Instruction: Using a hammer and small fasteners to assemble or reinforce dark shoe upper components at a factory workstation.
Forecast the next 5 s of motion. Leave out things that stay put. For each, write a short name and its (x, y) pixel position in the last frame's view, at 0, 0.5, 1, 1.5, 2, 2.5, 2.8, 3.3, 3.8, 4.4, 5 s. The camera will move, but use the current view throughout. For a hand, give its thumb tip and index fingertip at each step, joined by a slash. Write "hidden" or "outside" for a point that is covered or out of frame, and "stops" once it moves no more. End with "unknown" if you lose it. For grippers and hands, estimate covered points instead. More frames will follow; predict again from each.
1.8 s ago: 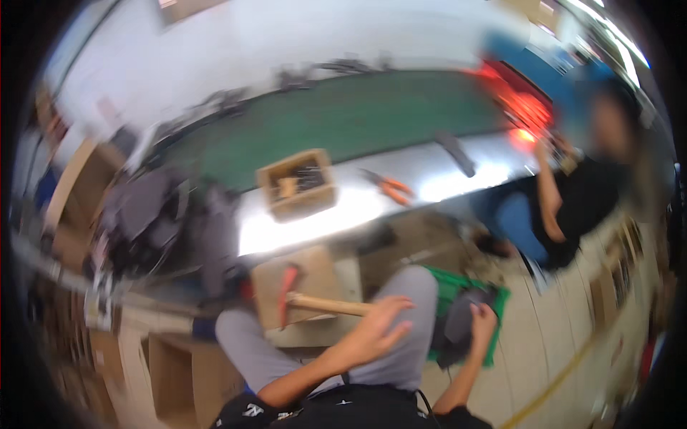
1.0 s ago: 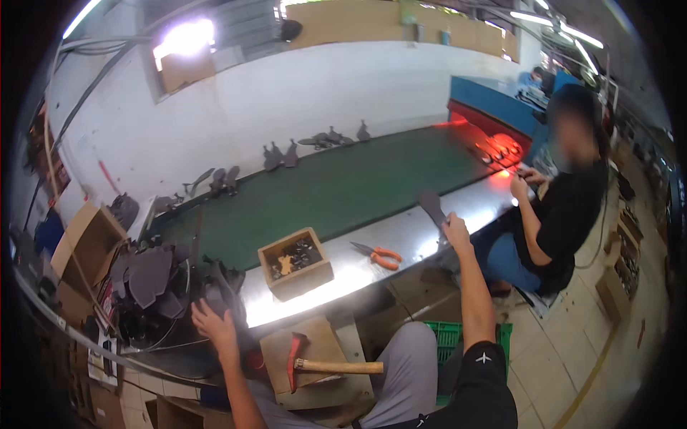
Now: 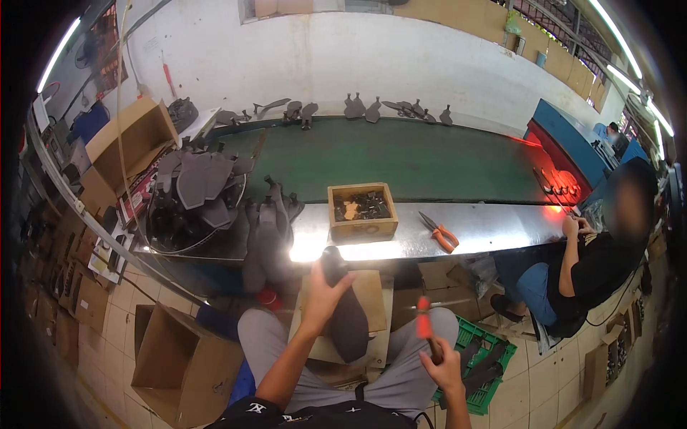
red-headed hammer with wooden handle: (430, 338) (468, 339) (470, 323) (439, 299) (377, 243) (376, 280) (362, 285) (395, 301) (389, 319) (417, 297) (354, 314)
dark gray heeled shoe sole: (345, 309) (356, 298) (356, 298) (356, 298) (356, 308) (355, 336) (354, 340) (357, 339) (355, 340) (361, 339) (354, 409)
small black heel tip with pin: hidden hidden (392, 205) (392, 311) (356, 252) (359, 286) (360, 288) (362, 291) (360, 292) (361, 311) (376, 376)
left hand: (351, 281)/(325, 253) (381, 204)/(383, 195) (388, 205)/(389, 204) (372, 324)/(380, 301) (358, 259)/(353, 241) (359, 295)/(359, 280) (364, 297)/(355, 286) (358, 298)/(360, 284) (361, 308)/(340, 260) (358, 317)/(361, 306) (364, 393)/(378, 393)
right hand: (421, 358)/(434, 338) (448, 343)/(443, 336) (447, 325)/(445, 315) (395, 320)/(396, 306) (365, 262)/(367, 255) (367, 290)/(367, 281) (367, 296)/(368, 284) (393, 326)/(395, 309) (385, 334)/(391, 313) (408, 316)/(411, 297) (374, 381)/(367, 366)

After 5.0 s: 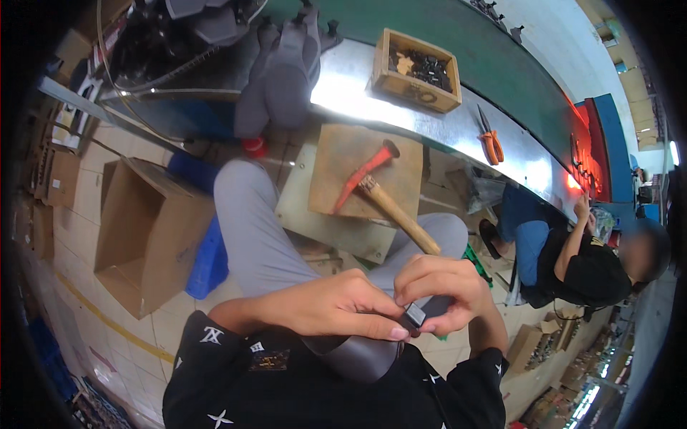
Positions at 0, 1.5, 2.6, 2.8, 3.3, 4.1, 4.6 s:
red-headed hammer with wooden handle: (383, 199) (383, 199) (383, 199) (383, 199) (383, 199) (432, 240) (447, 253)
dark gray heeled shoe sole: (370, 349) hidden hidden hidden hidden (308, 85) (308, 85)
dark gray heeled shoe sole: hidden hidden (560, 154) (560, 154) (560, 154) (355, 230) (370, 210)
left hand: (397, 339)/(406, 334) (220, 258)/(207, 224) (260, 156)/(277, 156) (256, 159)/(272, 157) (279, 153)/(293, 149) (368, 225)/(360, 147) (401, 145)/(392, 121)
right hand: (415, 325)/(402, 294) (448, 225)/(444, 226) (476, 252)/(468, 233) (465, 305)/(479, 267) unknown

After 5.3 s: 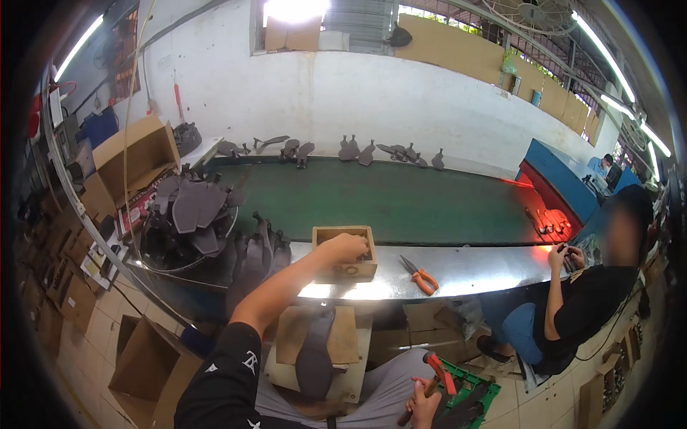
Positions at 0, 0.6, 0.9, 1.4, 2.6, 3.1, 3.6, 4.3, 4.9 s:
red-headed hammer with wooden handle: (429, 389) (418, 365) (390, 342) (376, 344) (343, 318) (334, 329) (361, 342) (362, 351) (329, 344)
dark gray heeled shoe sole: (316, 354) (316, 354) (316, 354) (316, 354) (327, 370) (327, 372) (329, 373) (331, 371) (314, 426)
small black heel tip with pin: hidden (356, 265) (347, 337) (345, 345) (324, 322) (325, 324) (327, 326) (327, 329) hidden
left hand: (353, 254)/(359, 252) (351, 266)/(352, 266) (336, 335)/(331, 327) (330, 353)/(335, 336) (327, 333)/(323, 320) (325, 332)/(324, 320) (326, 331)/(328, 324) (330, 342)/(317, 301) (319, 390)/(318, 397)
right hand: (417, 382)/(417, 381) (401, 356)/(399, 350) (356, 345)/(353, 328) (339, 349)/(343, 343) (328, 325)/(329, 317) (341, 336)/(332, 322) (350, 348)/(354, 334) (346, 351)/(348, 334) (340, 354)/(333, 335)

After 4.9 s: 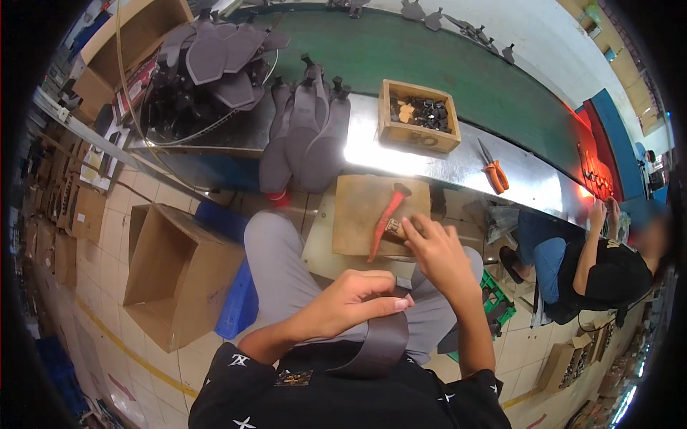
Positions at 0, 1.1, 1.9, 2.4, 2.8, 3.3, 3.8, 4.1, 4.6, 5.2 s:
red-headed hammer with wooden handle: (399, 231) (413, 238) stops
dark gray heeled shoe sole: (378, 343) (367, 192) (358, 129) stops
dark gray heeled shoe sole: hidden hidden hidden hidden (612, 198) (612, 198) (612, 198) (612, 198) (557, 173) (557, 176)
left hand: (404, 305)/(393, 309) (373, 191)/(376, 169) (265, 244)/(259, 224) unknown
right hand: (409, 246)/(406, 220) (506, 262)/(492, 248) (446, 300)/(467, 288) (449, 300)/(469, 290) (449, 299)/(468, 288) (444, 302)/(466, 291) (444, 299)/(465, 288) (467, 282)/(474, 274) (539, 189)/(546, 187) (539, 157)/(540, 163)

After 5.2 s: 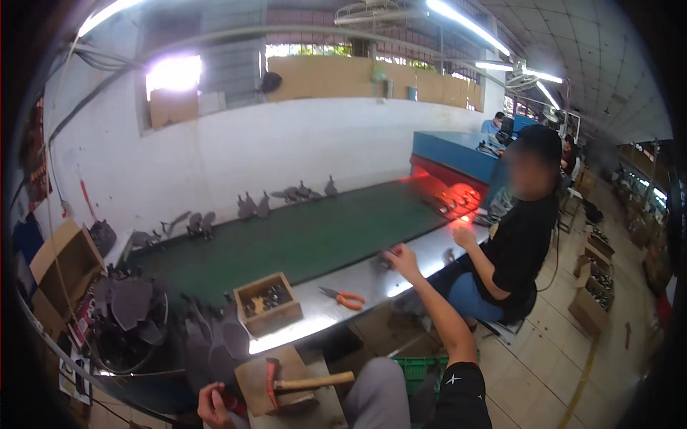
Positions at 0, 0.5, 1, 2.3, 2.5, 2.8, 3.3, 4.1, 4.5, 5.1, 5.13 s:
red-headed hammer with wooden handle: (295, 384) (295, 384) (365, 383) (387, 409) (386, 408) (388, 389) (341, 350) (310, 329) (289, 356) (294, 362) (294, 361)
dark gray heeled shoe sole: (389, 258) (201, 411) (273, 391) (289, 394) (289, 394) (289, 394) (289, 394) (290, 396) (306, 408) stops
small black heel tip with pin: hidden hidden hidden hidden hidden (279, 290) (302, 356) (280, 349) (283, 366) stops
left hand: (213, 392)/(217, 386) (218, 395)/(185, 368) (279, 354)/(267, 344) (278, 302)/(275, 299) (269, 293)/(268, 293) (271, 288)/(274, 289) (291, 359)/(291, 352) (283, 355)/(276, 343) (285, 374)/(277, 365) (287, 375)/(283, 365) (287, 375)/(283, 365)
right hand: (385, 252)/(392, 254) (285, 408)/(268, 384) (369, 393)/(378, 387) (376, 415)/(377, 424) (376, 415)/(376, 423) (372, 394)/(369, 390) (309, 360)/(304, 348) (295, 346)/(297, 342) (290, 364)/(284, 353) (295, 367)/(287, 357) (296, 367)/(288, 357)

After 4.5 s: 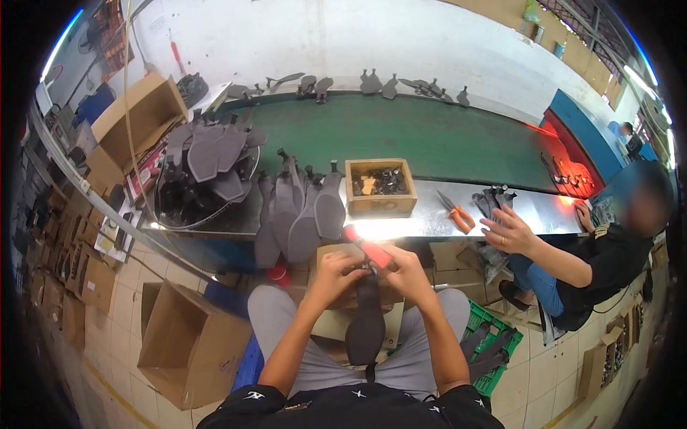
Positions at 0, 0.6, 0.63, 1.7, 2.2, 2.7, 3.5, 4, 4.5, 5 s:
red-headed hammer with wooden handle: (379, 257) (381, 266) (381, 265) (392, 275) (404, 270) (429, 271) (377, 290) stops
dark gray heeled shoe sole: (366, 319) (365, 322) (365, 322) (365, 318) (367, 320) (368, 330) (378, 378) (287, 219) (292, 214) (292, 214)
small black heel tip with pin: (366, 266) (367, 269) (367, 269) (366, 259) (368, 266) (374, 291) hidden hidden hidden hidden
left hand: (363, 274)/(358, 262) (364, 277)/(364, 264) (365, 277)/(364, 264) (366, 272)/(366, 258) (370, 283)/(353, 235) (372, 301)/(375, 292) (391, 344)/(408, 338) (279, 209)/(276, 199) (282, 221)/(275, 204) (360, 254)/(359, 229)
right hand: (377, 267)/(376, 253) (380, 273)/(378, 258) (381, 272)/(378, 259) (396, 293)/(398, 268) (409, 293)/(408, 270) (422, 285)/(422, 260) (404, 323)/(377, 329) (498, 253)/(495, 248) (495, 230)/(493, 238) (508, 246)/(504, 239)

